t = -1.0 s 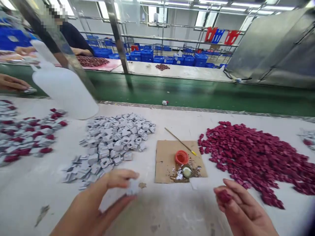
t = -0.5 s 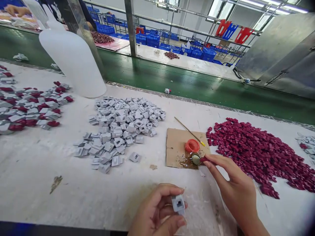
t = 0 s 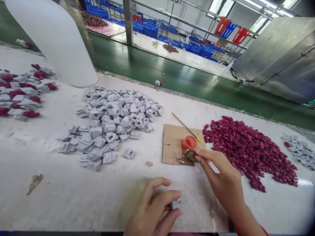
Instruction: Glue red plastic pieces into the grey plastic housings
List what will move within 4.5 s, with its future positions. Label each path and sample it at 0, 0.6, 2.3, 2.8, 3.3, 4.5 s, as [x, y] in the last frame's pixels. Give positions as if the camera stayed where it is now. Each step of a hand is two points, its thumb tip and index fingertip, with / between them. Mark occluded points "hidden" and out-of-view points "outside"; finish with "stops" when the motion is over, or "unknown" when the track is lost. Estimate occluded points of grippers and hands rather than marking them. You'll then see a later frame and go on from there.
grey plastic housing: [176, 203] [179, 206] [110, 70] [110, 70] [110, 70] hidden
red plastic piece: [195, 155] [187, 204] [114, 72] [114, 72] [114, 72] hidden
grey plastic housing: [129, 153] [129, 153] hidden hidden hidden [195, 198]
red plastic piece: hidden hidden hidden [254, 184] [197, 157] [209, 189]
left hand: [176, 209]/[181, 200] [178, 205]/[181, 190] [153, 145]/[159, 137] unknown
right hand: [201, 158]/[197, 155] [191, 203]/[188, 200] unknown

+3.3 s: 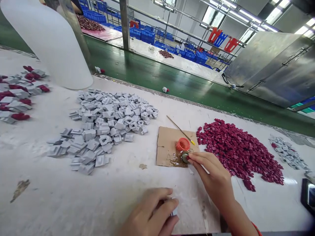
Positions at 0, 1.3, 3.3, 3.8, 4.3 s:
grey plastic housing: hidden [185, 197] [108, 72] [108, 72] hidden
red plastic piece: [188, 157] [196, 187] [113, 74] stops
red plastic piece: hidden hidden [213, 191] [189, 157] [188, 166]
right hand: [193, 160]/[188, 158] [189, 223]/[187, 200] [215, 190]/[210, 183] [194, 160]/[189, 156] [194, 171]/[192, 165]

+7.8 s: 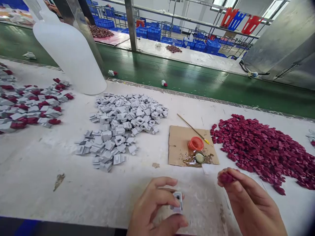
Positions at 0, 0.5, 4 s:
grey plastic housing: [177, 202] [183, 204] hidden
red plastic piece: [226, 178] [205, 157] hidden
left hand: [185, 220]/[179, 209] [187, 213]/[185, 197] unknown
right hand: [233, 185]/[228, 176] [211, 162]/[206, 155] [208, 159]/[203, 156]

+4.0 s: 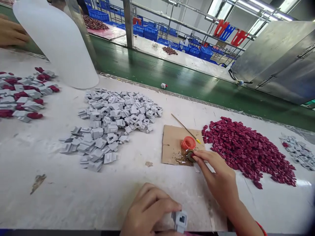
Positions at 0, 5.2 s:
right hand: [199, 157]/[194, 154] [206, 161]/[203, 156]

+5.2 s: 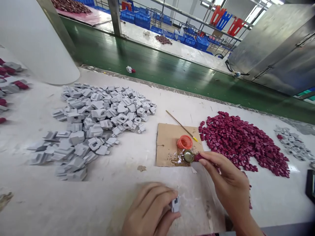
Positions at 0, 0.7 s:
red plastic piece: [197, 157] [182, 196]
left hand: [176, 211]/[183, 197] [173, 208]/[174, 196]
right hand: [203, 161]/[200, 156] [190, 201]/[187, 197]

